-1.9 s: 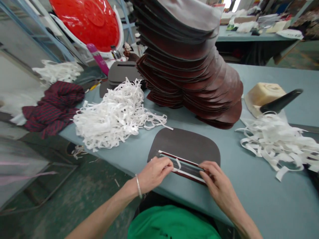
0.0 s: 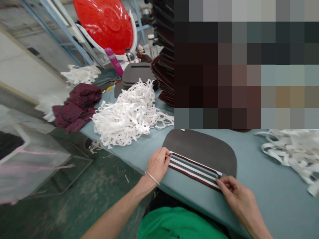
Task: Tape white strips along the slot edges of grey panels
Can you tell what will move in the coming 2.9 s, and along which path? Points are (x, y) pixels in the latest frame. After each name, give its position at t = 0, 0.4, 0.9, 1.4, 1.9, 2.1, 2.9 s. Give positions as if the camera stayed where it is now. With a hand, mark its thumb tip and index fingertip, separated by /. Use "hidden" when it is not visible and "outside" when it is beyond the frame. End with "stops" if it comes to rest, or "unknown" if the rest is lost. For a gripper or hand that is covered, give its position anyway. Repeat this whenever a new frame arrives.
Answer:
narrow white strip: (193, 170) (195, 170) (194, 170) (189, 163) (187, 163) (181, 162) (195, 172)
left hand: (168, 157)/(169, 158) (172, 172)/(180, 162) (184, 181)/(186, 165) (178, 166)/(177, 157) (176, 167)/(175, 158) (175, 166)/(174, 157) (174, 165)/(178, 157)
right hand: (218, 181)/(220, 186) (222, 182)/(223, 188) (216, 180)/(211, 175) (206, 170)/(205, 174) (202, 169)/(203, 170) (185, 160)/(183, 161) (223, 196)/(215, 188)

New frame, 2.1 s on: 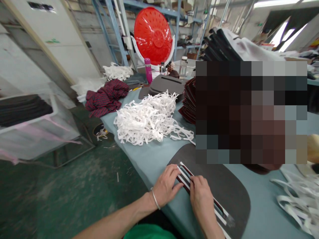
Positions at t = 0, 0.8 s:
narrow white strip: (188, 181) (201, 198)
right hand: (193, 182)/(189, 181) outside/(220, 225)

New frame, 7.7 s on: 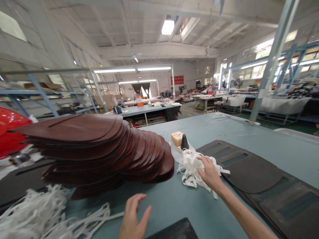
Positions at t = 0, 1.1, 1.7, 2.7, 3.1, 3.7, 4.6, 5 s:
wide white strip: hidden (137, 185) outside outside outside outside stops
left hand: (155, 199)/(153, 190) (134, 181)/(134, 182) outside outside outside outside outside outside
right hand: (201, 170)/(197, 160) (199, 162)/(194, 159) outside (188, 238)/outside (190, 234)/outside outside/(174, 238) outside outside

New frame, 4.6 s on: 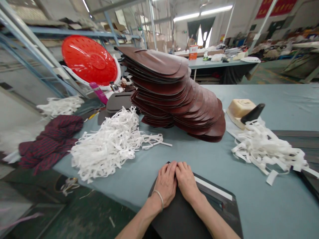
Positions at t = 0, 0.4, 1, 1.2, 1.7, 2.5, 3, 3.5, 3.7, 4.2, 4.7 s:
narrow white strip: hidden hidden hidden (162, 143) (162, 143) (178, 159) (194, 161) (193, 165) (194, 181) (194, 189) (195, 197)
tangled white strip: hidden hidden hidden hidden hidden (158, 146) (173, 151) (176, 146) (165, 136) (164, 139) (164, 139)
left hand: (174, 177)/(177, 164) (175, 177)/(179, 166) (175, 179)/(183, 172) (177, 180)/(183, 172) (159, 158)/(163, 155) (154, 141)/(155, 139) (166, 152)/(167, 136) (179, 147)/(181, 148) (165, 132)/(166, 131) (203, 178)/(206, 180) (171, 187)/(170, 189)
right hand: (177, 171)/(174, 167) (215, 196)/(207, 186) (189, 182)/(184, 175) (212, 198)/(202, 186) (191, 162)/(189, 161) (195, 168)/(196, 174) (215, 168)/(213, 169) (211, 180)/(207, 178) (216, 193)/(210, 186) (208, 182)/(204, 178) (219, 207)/(217, 203)

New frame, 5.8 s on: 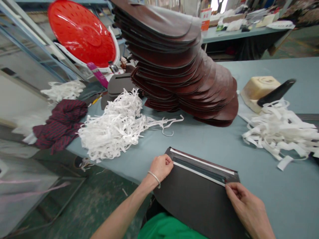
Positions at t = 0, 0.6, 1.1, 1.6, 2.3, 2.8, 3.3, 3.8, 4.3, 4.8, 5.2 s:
grey slotted panel: (198, 193) (198, 193) (198, 193) (198, 193) (198, 193) (198, 193) (198, 193) (198, 193) (197, 191) (186, 175) (186, 175)
narrow white strip: (199, 174) (207, 173) (204, 173) (202, 173) (203, 172) (205, 176) (206, 175) (185, 168) stops
left hand: (170, 162)/(170, 165) (170, 172)/(179, 165) (167, 170)/(180, 161) (164, 168)/(177, 159) (168, 168)/(175, 159) (163, 169)/(173, 159) (164, 169)/(177, 162) (165, 167)/(172, 159) (171, 159)/(170, 150) (168, 154)/(167, 149) (167, 155)/(170, 148)
right hand: (226, 186)/(226, 189) (229, 185)/(230, 192) (230, 188)/(232, 189) (230, 187)/(233, 189) (231, 187)/(233, 188) (235, 185)/(234, 185) (232, 184)/(228, 183) (198, 179)/(192, 172) (192, 170)/(189, 165) (189, 164)/(191, 162) (172, 153)/(169, 150)

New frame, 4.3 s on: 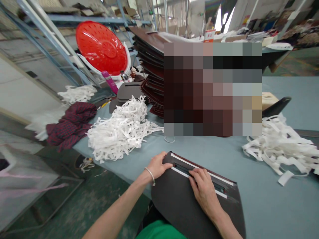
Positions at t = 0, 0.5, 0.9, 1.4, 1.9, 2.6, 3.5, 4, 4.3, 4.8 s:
grey slotted panel: (195, 197) (186, 182) stops
left hand: (172, 164)/(171, 156) (169, 160)/(169, 155) (168, 160)/(171, 154) (167, 161)/(172, 154) (169, 163)/(173, 157) (169, 164)/(174, 159) (195, 192)/(196, 176) (173, 169)/(173, 159) (169, 166)/(169, 156) (167, 165)/(168, 155)
right hand: (192, 177)/(189, 172) (190, 171)/(191, 170) (173, 159)/(170, 156) (174, 162)/(172, 159) (177, 165)/(174, 161) (179, 167)/(175, 163) (206, 194)/(201, 186) (204, 187)/(201, 186) (183, 168)/(180, 165) (172, 155)/(172, 157)

